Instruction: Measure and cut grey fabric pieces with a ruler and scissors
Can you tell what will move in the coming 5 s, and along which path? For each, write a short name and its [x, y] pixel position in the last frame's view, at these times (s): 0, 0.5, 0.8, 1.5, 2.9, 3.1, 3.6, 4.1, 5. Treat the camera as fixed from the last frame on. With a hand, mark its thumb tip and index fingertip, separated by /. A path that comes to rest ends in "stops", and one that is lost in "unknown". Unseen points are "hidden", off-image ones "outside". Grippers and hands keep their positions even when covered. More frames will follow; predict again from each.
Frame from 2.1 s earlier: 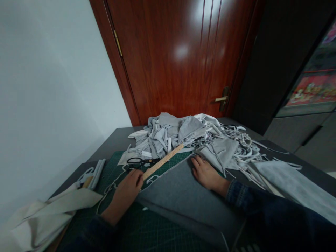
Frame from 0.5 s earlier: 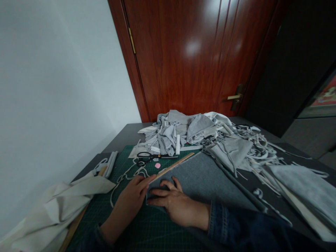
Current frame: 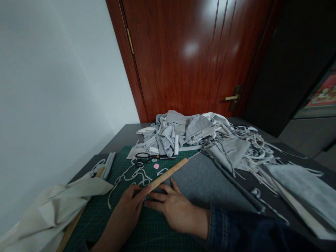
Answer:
pink tailor's chalk: [156, 166] [156, 166] [156, 166] [156, 166] [156, 166] [156, 166] [155, 166] [164, 170] [164, 171]
left hand: [139, 198]/[150, 186] [134, 201]/[149, 190] [134, 204]/[150, 190] [134, 204]/[151, 190] [132, 204]/[151, 191] [138, 194]/[150, 188] [155, 165]/[156, 166] [165, 170]/[166, 172] [165, 171]/[165, 174]
right hand: [159, 213]/[145, 206] [156, 218]/[146, 207] [155, 220]/[143, 212] [154, 220]/[143, 211] [158, 208]/[153, 191] [157, 209]/[153, 190] stops

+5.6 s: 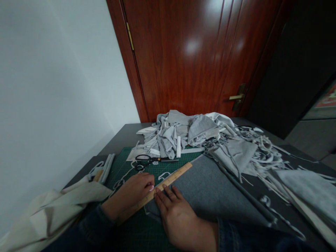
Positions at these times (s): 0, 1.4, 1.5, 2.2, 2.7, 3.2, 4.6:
wooden ruler: [139, 160] [139, 160] [139, 160] [139, 160] [139, 160] [157, 189] [155, 150]
grey fabric piece: [208, 191] [208, 191] [208, 191] [208, 191] [208, 191] [208, 191] [196, 191]
pink tailor's chalk: [152, 188] [141, 195] [140, 186] [138, 180] stops
black scissors: [151, 160] [151, 160] [151, 160] [153, 160] [153, 159] [148, 156] [154, 168]
left hand: [151, 186]/[151, 190] [143, 190]/[144, 194] [140, 183]/[141, 187] [138, 166]/[149, 155] [141, 167]/[152, 157] [150, 162]/[149, 159] [154, 181]/[158, 165]
right hand: [158, 220]/[154, 196] [158, 221]/[154, 198] [158, 221]/[154, 197] [157, 217]/[153, 196] [159, 210]/[152, 192] [164, 182]/[163, 183] [171, 204]/[168, 184]

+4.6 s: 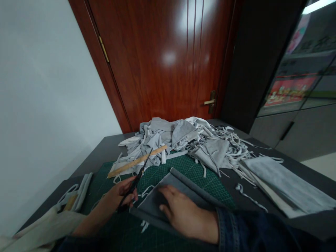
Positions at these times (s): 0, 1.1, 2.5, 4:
grey fabric piece: [181, 195] [193, 174] [193, 182] [191, 181]
black scissors: [136, 181] [138, 189] hidden hidden
left hand: [140, 195]/[143, 177] [141, 200]/[145, 188] unknown
right hand: [160, 216]/[156, 195] [164, 188]/[159, 181] [158, 199]/[152, 201] [157, 200]/[152, 204]

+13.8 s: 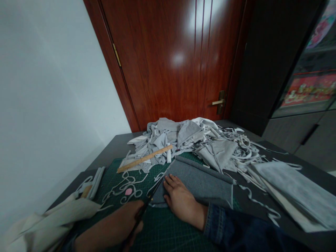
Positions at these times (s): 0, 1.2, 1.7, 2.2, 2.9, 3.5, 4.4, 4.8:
left hand: [149, 213]/[145, 223] [153, 208]/[147, 218] [153, 206]/[149, 217] [151, 210]/[147, 216] [153, 211]/[150, 217] [155, 212]/[151, 218] stops
right hand: [165, 196]/[162, 183] [165, 198]/[162, 184] [165, 199]/[162, 184] [165, 198]/[161, 184] [169, 185]/[166, 174] [164, 190]/[169, 172] [164, 193]/[169, 174] [163, 195]/[168, 176]

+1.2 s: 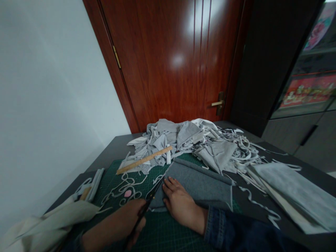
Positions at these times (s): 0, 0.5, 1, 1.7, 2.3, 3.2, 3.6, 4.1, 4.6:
left hand: [153, 210]/[146, 220] [152, 208]/[148, 219] [151, 212]/[147, 219] [152, 213]/[149, 220] [154, 214]/[151, 220] [154, 216]/[150, 223] [156, 215]/[151, 222] [157, 213]/[151, 219] [155, 217]/[151, 222]
right hand: [165, 200]/[161, 186] [164, 200]/[161, 186] [164, 200]/[161, 186] [168, 187]/[165, 176] [164, 192]/[169, 174] [163, 194]/[169, 175] [162, 197]/[168, 177] unknown

